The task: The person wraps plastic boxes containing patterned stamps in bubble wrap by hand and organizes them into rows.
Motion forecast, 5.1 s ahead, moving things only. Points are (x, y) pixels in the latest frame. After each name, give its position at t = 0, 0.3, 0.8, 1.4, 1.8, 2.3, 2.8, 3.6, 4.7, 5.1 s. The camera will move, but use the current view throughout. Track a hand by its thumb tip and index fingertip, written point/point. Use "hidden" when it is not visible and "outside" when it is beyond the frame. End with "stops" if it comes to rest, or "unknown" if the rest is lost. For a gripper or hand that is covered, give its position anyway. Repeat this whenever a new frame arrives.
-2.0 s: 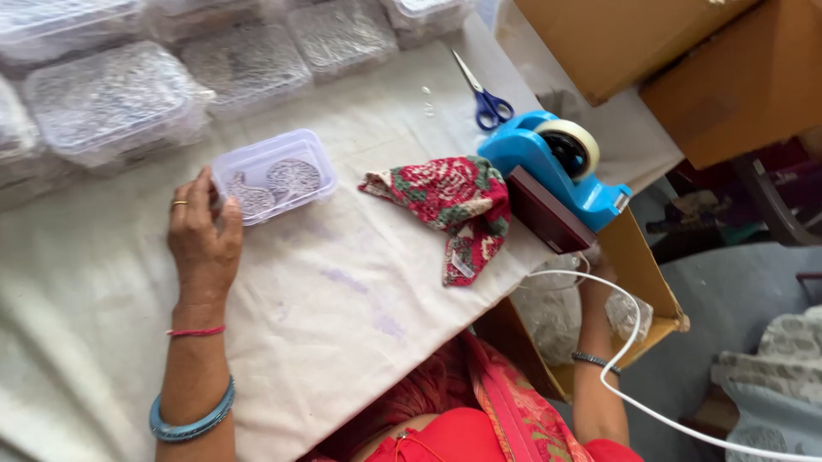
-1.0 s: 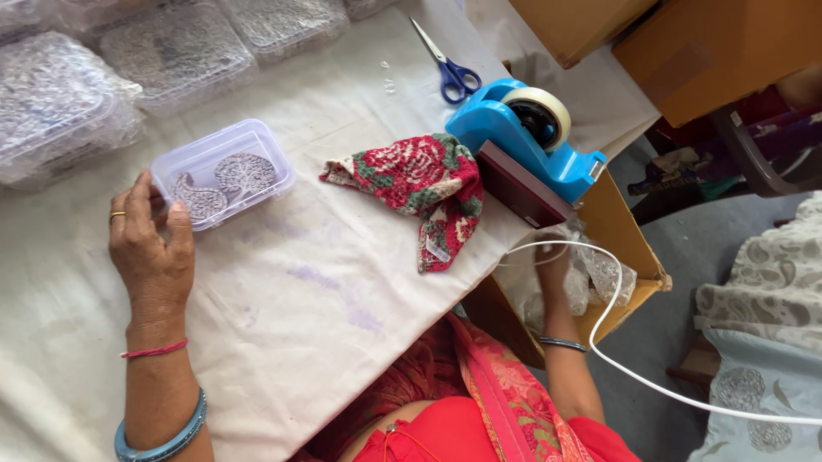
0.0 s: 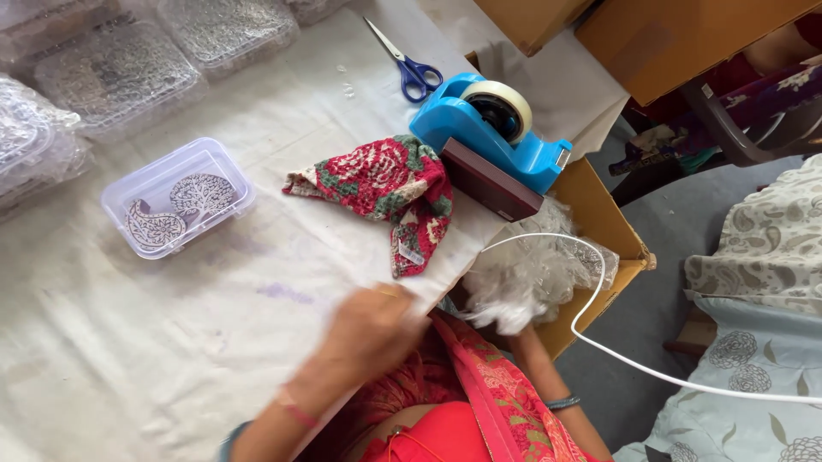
bubble wrap sheet: (507, 295) (499, 306) (455, 298) (401, 288) (395, 292) (350, 290) (338, 290) (257, 276) (126, 297) (153, 284)
bundle of bubble wrap pieces: (550, 257) (557, 258) (566, 258) (555, 262) (559, 264) (548, 268) (525, 272) stops
left hand: (420, 321)/(413, 303) (489, 357)/(484, 286) (428, 317)/(427, 323) (333, 263)/(346, 284) (337, 270)/(351, 288) (258, 265)/(271, 270) (236, 273)/(242, 274) (187, 307)/(174, 275) (203, 307)/(126, 285) (223, 283)/(182, 267)
right hand: (524, 263)/(514, 258) (506, 273)/(499, 270) (516, 243)/(512, 250) (528, 272)/(513, 261) (498, 278)/(508, 258) (548, 272)/(566, 256) (457, 290)/(456, 272) (417, 331)/(408, 317) (205, 213)/(207, 216) (195, 217)/(207, 221)

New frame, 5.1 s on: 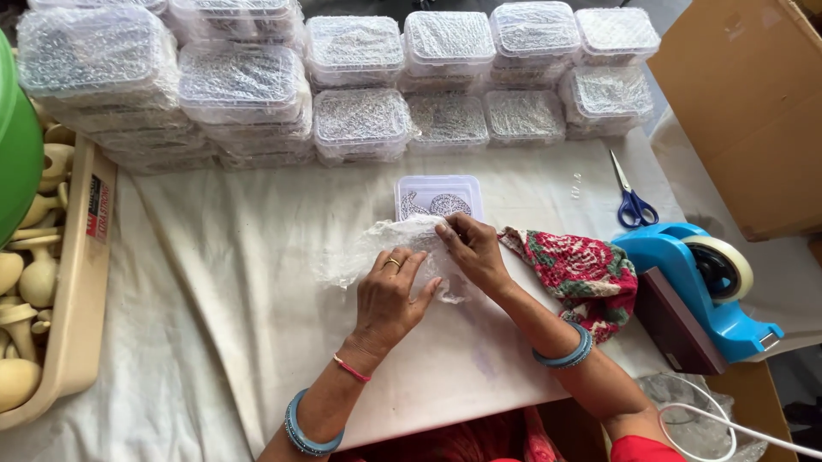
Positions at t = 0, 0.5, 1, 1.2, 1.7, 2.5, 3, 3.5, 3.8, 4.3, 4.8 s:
bubble wrap sheet: (392, 254) (446, 253) (415, 282) (416, 289) (406, 304) (427, 277) (419, 309) (397, 273) (404, 267) (432, 279) (408, 283)
left hand: (437, 280)/(422, 255) (449, 319)/(430, 325) (329, 243)/(315, 224) (387, 254)/(351, 219) (406, 262)/(397, 260) (400, 275)/(392, 251) (404, 267)/(411, 255) (346, 238)/(345, 239) (348, 239)/(351, 242) (380, 265)/(388, 241) (384, 273)/(396, 244)
right hand: (440, 227)/(440, 233) (484, 196)/(481, 205) (453, 221)/(463, 230) (440, 233)/(451, 238) (430, 251)/(458, 261) (452, 232)/(445, 223) (421, 271)/(412, 254) (433, 265)/(431, 259) (456, 245)/(453, 249) (482, 239)/(468, 201) (425, 285)/(411, 247)

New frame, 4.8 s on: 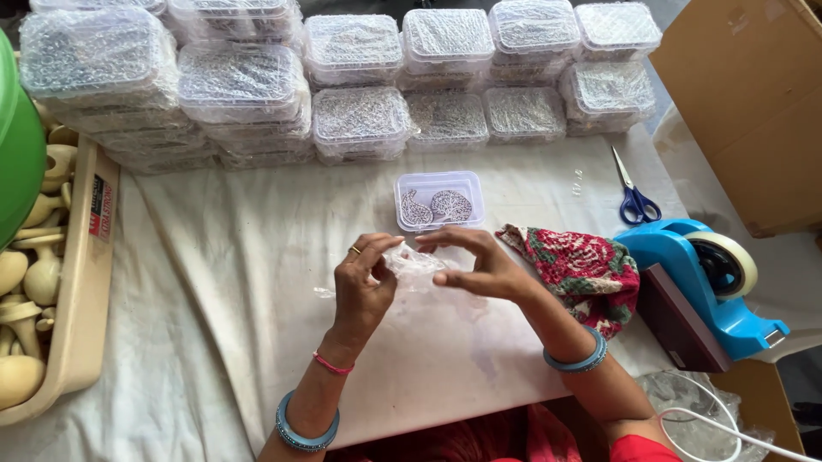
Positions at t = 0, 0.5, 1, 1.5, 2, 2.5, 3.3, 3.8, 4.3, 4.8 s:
bubble wrap sheet: (414, 276) (404, 267) (391, 272) (418, 247) (429, 253) (425, 263) (424, 271) (404, 259) (385, 229) (399, 236)
left hand: (390, 267)/(402, 237) (375, 244)/(371, 239) (334, 228)/(330, 226) (342, 227)/(310, 199) (373, 241)/(375, 244) (383, 242)/(388, 246) (397, 259)/(396, 269) (340, 228)/(345, 231) (306, 228)/(319, 222) (315, 225)/(323, 221)
right hand: (430, 278)/(416, 241) (433, 257)/(425, 247) (446, 266)/(444, 256) (467, 214)/(464, 220) (479, 205)/(473, 218) (497, 207)/(507, 191) (460, 228)/(463, 227) (458, 227)/(456, 210) (431, 255)/(446, 213) (491, 224)/(481, 214)

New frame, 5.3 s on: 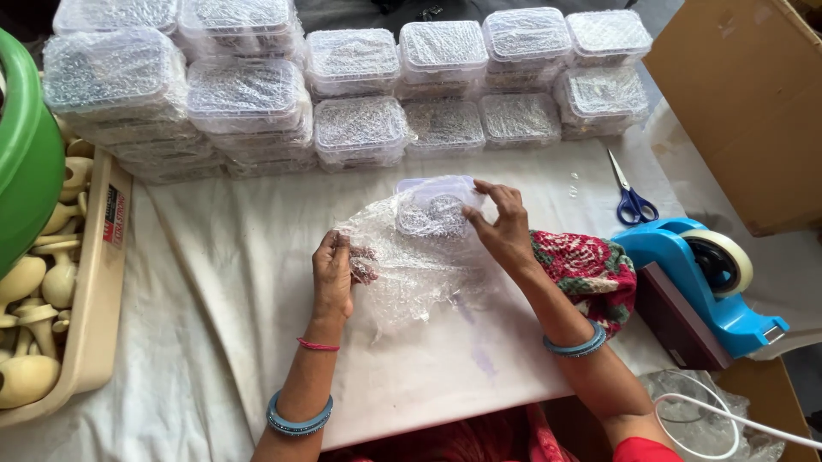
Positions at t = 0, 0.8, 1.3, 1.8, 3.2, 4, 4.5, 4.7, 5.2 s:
bubble wrap sheet: (411, 254) (434, 215) (435, 212) (439, 216) (437, 215) (436, 212) (437, 211) (430, 207) (441, 206)
left hand: (345, 232)/(355, 235) (364, 178)/(363, 183) (361, 192)/(354, 177) (406, 186)/(402, 168) (425, 248)/(397, 168) (371, 195)/(376, 209) (396, 228)/(367, 195) (361, 215)/(359, 199) (397, 221)/(397, 207)
right hand: (459, 213)/(477, 181) (524, 178)/(527, 178) (441, 225)/(455, 176) (460, 200)/(465, 172) (452, 241)/(474, 164) (492, 189)/(503, 182) (454, 261)/(466, 231) (454, 255)/(450, 232) (446, 247)/(458, 233)

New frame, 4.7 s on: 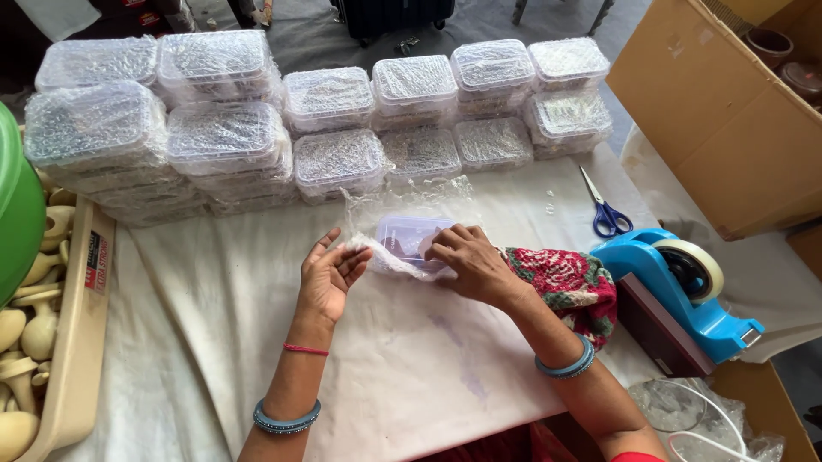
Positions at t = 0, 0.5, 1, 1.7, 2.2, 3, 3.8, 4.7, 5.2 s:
left hand: (341, 247)/(339, 230) (376, 251)/(375, 237) (362, 264)/(367, 227) (391, 255)/(384, 253) (399, 262)/(386, 256) (404, 269)/(405, 247) (402, 270)/(406, 246) (406, 275)/(408, 242) (400, 273)/(408, 239)
right hand: (435, 281)/(429, 259) (425, 273)/(437, 259) (425, 259)/(430, 257) (431, 253)/(438, 250) (423, 263)/(430, 260) (439, 267)/(437, 259) (449, 235)/(455, 229) (448, 258)/(453, 253) (464, 221)/(473, 206)

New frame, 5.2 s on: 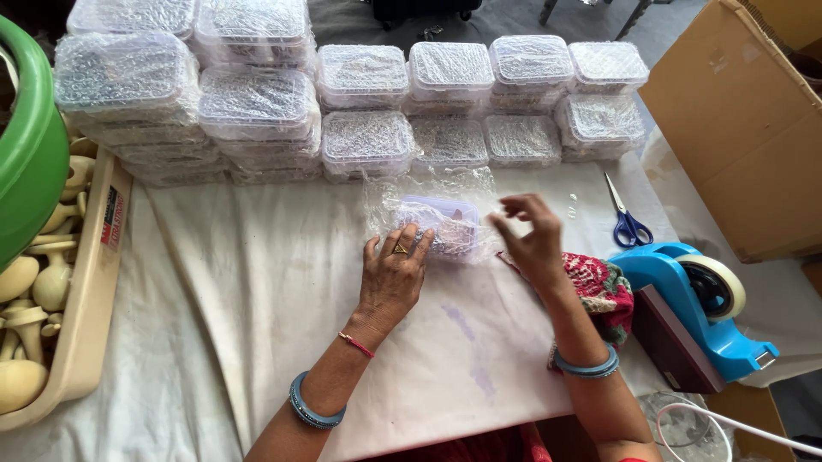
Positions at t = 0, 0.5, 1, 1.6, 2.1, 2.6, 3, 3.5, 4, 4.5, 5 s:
clear plastic box with patterned stamps: (437, 227) (437, 232) (439, 230) (437, 231) (445, 233) (445, 234) (445, 233) (446, 236) stops
bubble wrap sheet: (429, 217) (433, 220) (435, 217) (431, 225) (434, 225) (434, 227) (441, 227) (442, 231) stops
left hand: (419, 264)/(431, 231) (427, 257)/(417, 224) (450, 281)/(457, 238) (451, 282)/(457, 238) (448, 237)/(447, 200) (446, 238)/(450, 233) (423, 193)/(443, 169) (427, 206)/(431, 212) (460, 247)/(442, 197) (454, 246)/(445, 216) (453, 237)/(447, 222)
right hand: (490, 218)/(500, 204) (471, 225)/(475, 217) (501, 201)/(516, 188) (470, 210)/(467, 204) (472, 206)/(466, 201) (475, 223)/(461, 219) (467, 234)/(461, 220) (464, 236)/(461, 222) (463, 235)/(461, 223) (461, 230)/(461, 226) (466, 231)/(462, 219)

